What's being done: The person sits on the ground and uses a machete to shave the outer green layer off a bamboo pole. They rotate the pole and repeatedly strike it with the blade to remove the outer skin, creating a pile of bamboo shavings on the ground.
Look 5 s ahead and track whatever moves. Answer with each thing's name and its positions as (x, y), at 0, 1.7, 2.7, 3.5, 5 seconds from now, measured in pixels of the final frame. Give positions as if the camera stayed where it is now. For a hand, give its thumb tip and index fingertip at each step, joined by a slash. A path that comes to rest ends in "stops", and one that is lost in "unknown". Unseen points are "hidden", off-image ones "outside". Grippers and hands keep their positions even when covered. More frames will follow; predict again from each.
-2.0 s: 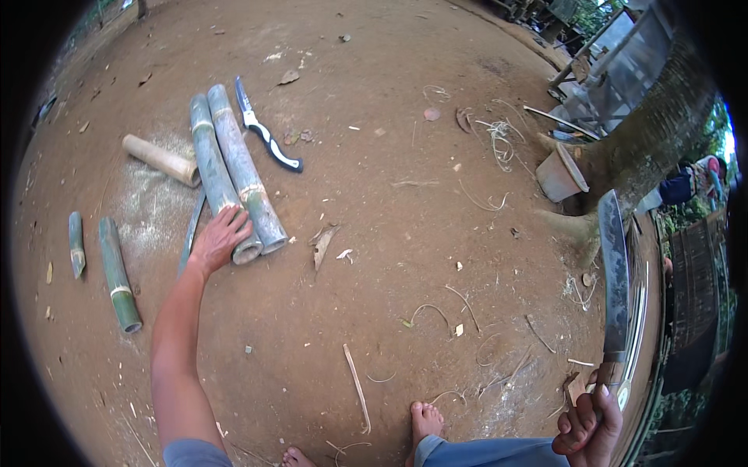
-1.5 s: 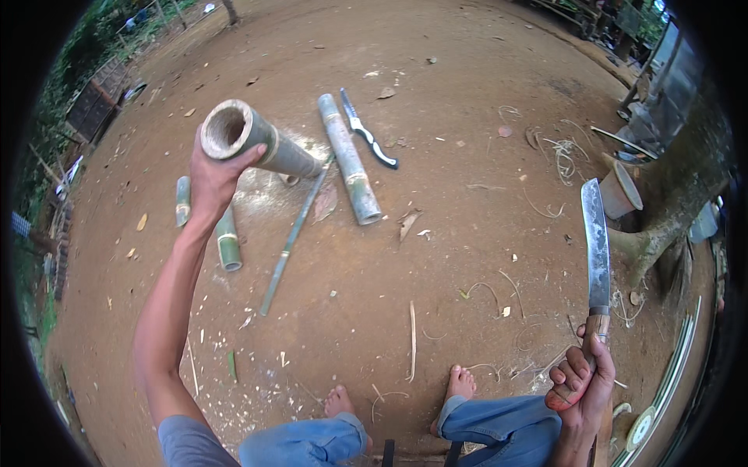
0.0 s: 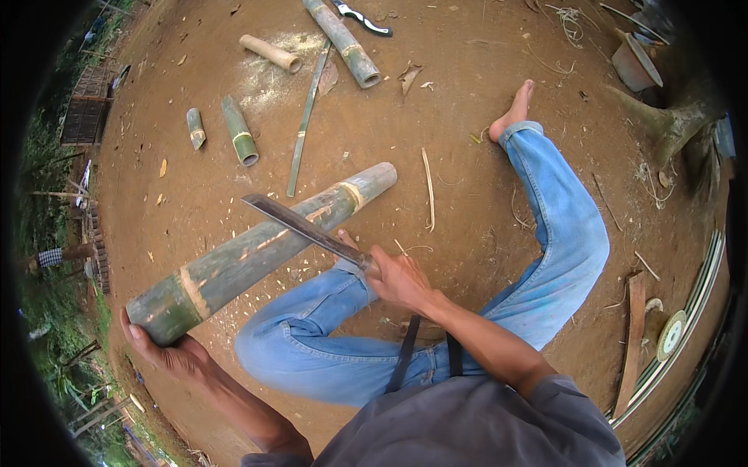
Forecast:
machete with wooden handle: (327, 243) (337, 265) (354, 253) (368, 219) (380, 222)
long green bamboo pole: (263, 248) (292, 271) (304, 266) (303, 266) (309, 267)
left hand: (129, 331)/(125, 306) (175, 371)/(164, 356) (179, 393)/(160, 375) (185, 395)/(166, 380) (193, 403)/(178, 384)
right hand: (370, 274)/(377, 261) (389, 274)/(393, 262) (407, 260)/(407, 254) (404, 256)/(406, 249) (414, 256)/(413, 248)

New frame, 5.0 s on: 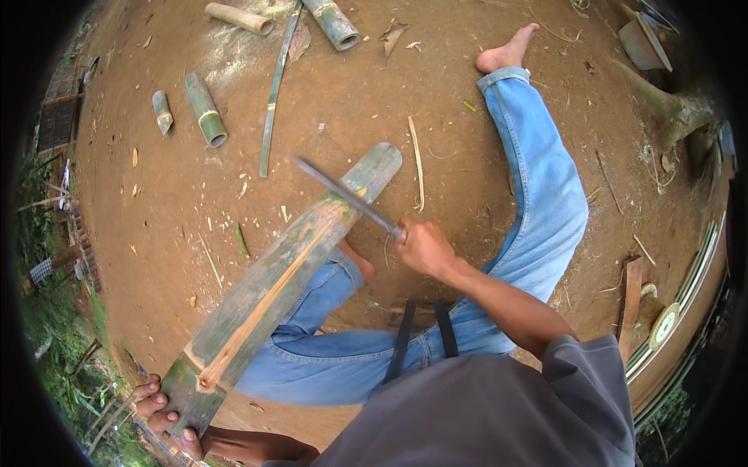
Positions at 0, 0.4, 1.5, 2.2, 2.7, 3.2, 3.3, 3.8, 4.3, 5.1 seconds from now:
machete with wooden handle: (360, 205) (367, 191) (369, 213) (364, 189) (346, 213) (353, 212) (349, 223) (349, 217) (361, 201) (330, 236)
long green bamboo pole: (280, 276) (281, 272) (286, 279) (285, 275) (282, 276) (278, 271) (279, 271) (280, 273) (253, 248) (271, 284)
left hand: (188, 433)/(171, 417) (191, 436)/(173, 422) (199, 445)/(187, 437) (197, 446)/(187, 440) (186, 437)/(171, 425) (178, 434)/(162, 418) (181, 435)/(163, 420) (184, 439)/(162, 419) (126, 350)/(119, 332) (181, 433)/(159, 415)
right hand: (400, 244)/(399, 234) (402, 240)/(403, 231) (418, 238)/(415, 228) (411, 210)/(412, 208) (394, 246)/(394, 238) (400, 244)/(400, 234) (401, 249)/(399, 238) (402, 240)/(401, 230) (404, 244)/(405, 233) (385, 246)/(386, 237)

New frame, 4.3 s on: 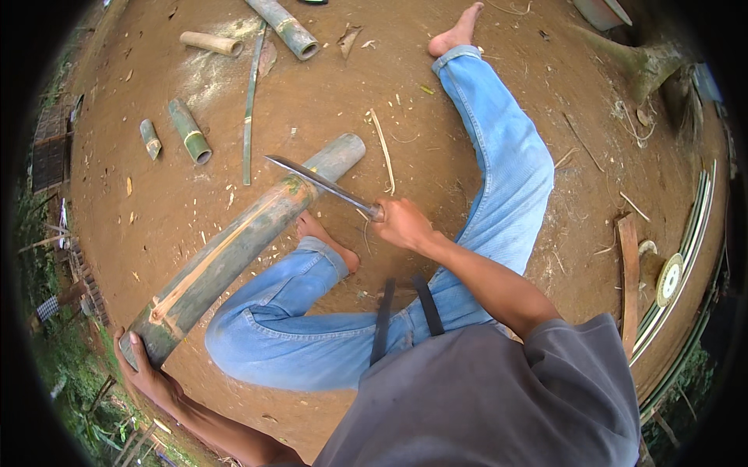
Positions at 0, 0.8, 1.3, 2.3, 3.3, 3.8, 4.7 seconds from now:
machete with wooden handle: (334, 190) (311, 228) (313, 227) (312, 224) (322, 222) (338, 207) (385, 172)
long green bamboo pole: (240, 243) (257, 273) (257, 274) (257, 273) (260, 275) (253, 278) (179, 288)
left hand: (126, 338)/(121, 326) (173, 414)/(155, 401) (176, 420)/(153, 405) (176, 447)/(166, 421) (166, 454)/(173, 438) (177, 452)/(180, 431) (138, 398)/(150, 377)
right hand: (378, 225)/(380, 216) (363, 231)/(363, 223) (371, 232)/(368, 225) (368, 233)/(366, 226) (377, 232)/(375, 225) (386, 227)/(386, 220) (401, 211)/(409, 214)

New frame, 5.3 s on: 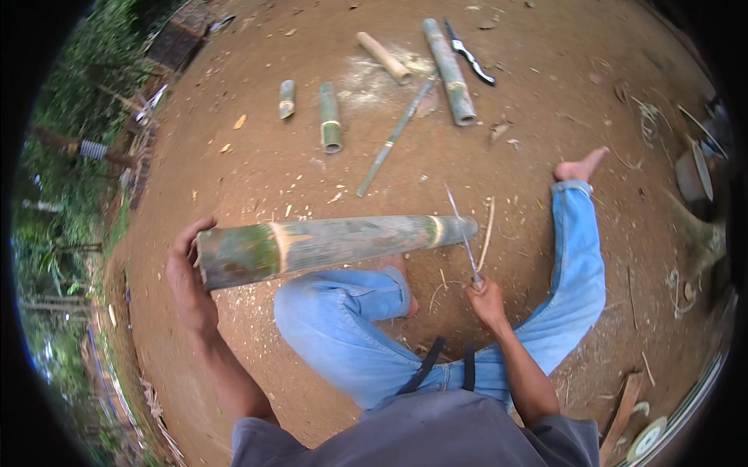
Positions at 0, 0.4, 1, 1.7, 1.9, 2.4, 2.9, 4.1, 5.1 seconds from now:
machete with wooden handle: (469, 250) (403, 262) (436, 243) (419, 257) (428, 257) (437, 254) (458, 238) (483, 258) (423, 237)
long green bamboo pole: (339, 243) (357, 248) (360, 249) (364, 248) (363, 249) (363, 250) (368, 251) (368, 234) (321, 232)
left hand: (192, 230)/(210, 213) (203, 261)/(204, 253) (190, 284)/(195, 262) (190, 293)/(198, 268) (188, 298)/(197, 272) (185, 293)/(195, 267) (189, 306)/(198, 278) (215, 220)/(210, 206) (208, 285)/(166, 247)
right hand: (470, 284)/(478, 288) (442, 295)/(448, 288) (457, 286)/(459, 282) (457, 286)/(458, 281) (462, 291)/(464, 287) (462, 296)/(463, 292) (460, 287)/(462, 281) (478, 292)/(481, 293) (431, 273)/(439, 269)

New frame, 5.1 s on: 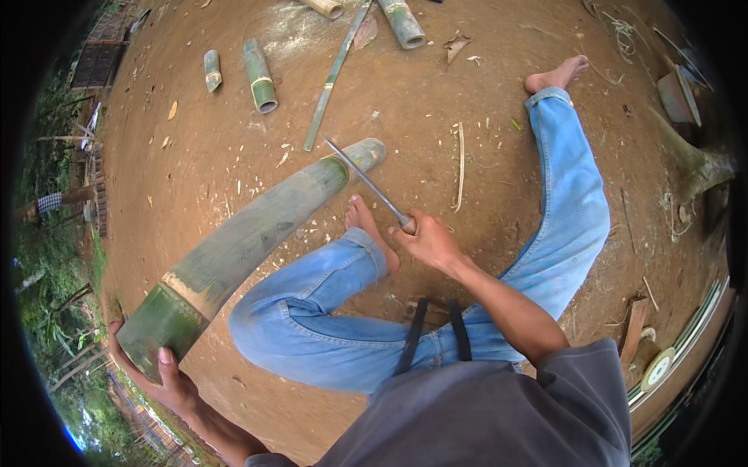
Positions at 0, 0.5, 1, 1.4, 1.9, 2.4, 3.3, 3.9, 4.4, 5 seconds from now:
machete with wooden handle: (378, 193) (338, 233) (351, 224) (366, 205) (379, 201) (379, 200) (378, 206) (369, 214) (383, 204) (370, 214)
long green bamboo pole: (251, 236) (282, 264) (284, 263) (284, 264) (284, 262) (280, 262) (284, 262) stops
left hand: (157, 353)/(113, 323) (172, 382)/(138, 349) (166, 378)/(137, 352) (167, 381)/(134, 353) (162, 377)/(129, 349) (156, 372)/(128, 342) (152, 385)/(132, 347) (149, 388)/(131, 356) (153, 395)/(134, 368) (151, 396)/(131, 368)
right hand: (398, 233)/(407, 224) (382, 257)/(391, 246) (396, 246)/(403, 242) (394, 248)/(397, 240) (396, 245)/(401, 240) (394, 244)/(399, 236) (402, 246)/(407, 239) (408, 249)/(410, 241) (413, 241)/(416, 236) (408, 248)/(413, 244)

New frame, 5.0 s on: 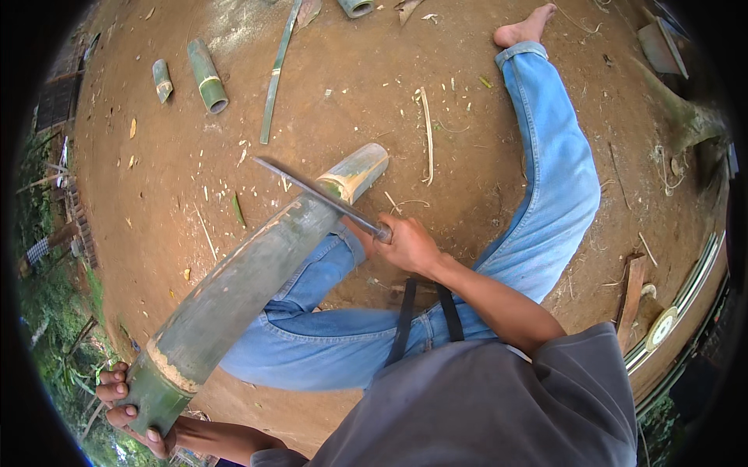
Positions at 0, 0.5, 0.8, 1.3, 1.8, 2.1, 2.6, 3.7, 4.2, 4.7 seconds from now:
machete with wooden handle: (337, 204) (341, 203) (354, 187) (332, 201) (326, 212) (332, 211) (334, 215) (361, 198) (354, 198) (363, 195)
long green bamboo pole: (252, 278) (254, 275) (238, 273) (243, 279) (247, 273) (249, 276) (250, 278) hidden hidden hidden
left hand: (155, 433)/(132, 412) (151, 431)/(129, 407) (116, 415)/(87, 352) (134, 398)/(115, 364) (128, 397)/(109, 364) (134, 406)/(111, 368) (137, 412)/(112, 373) unknown

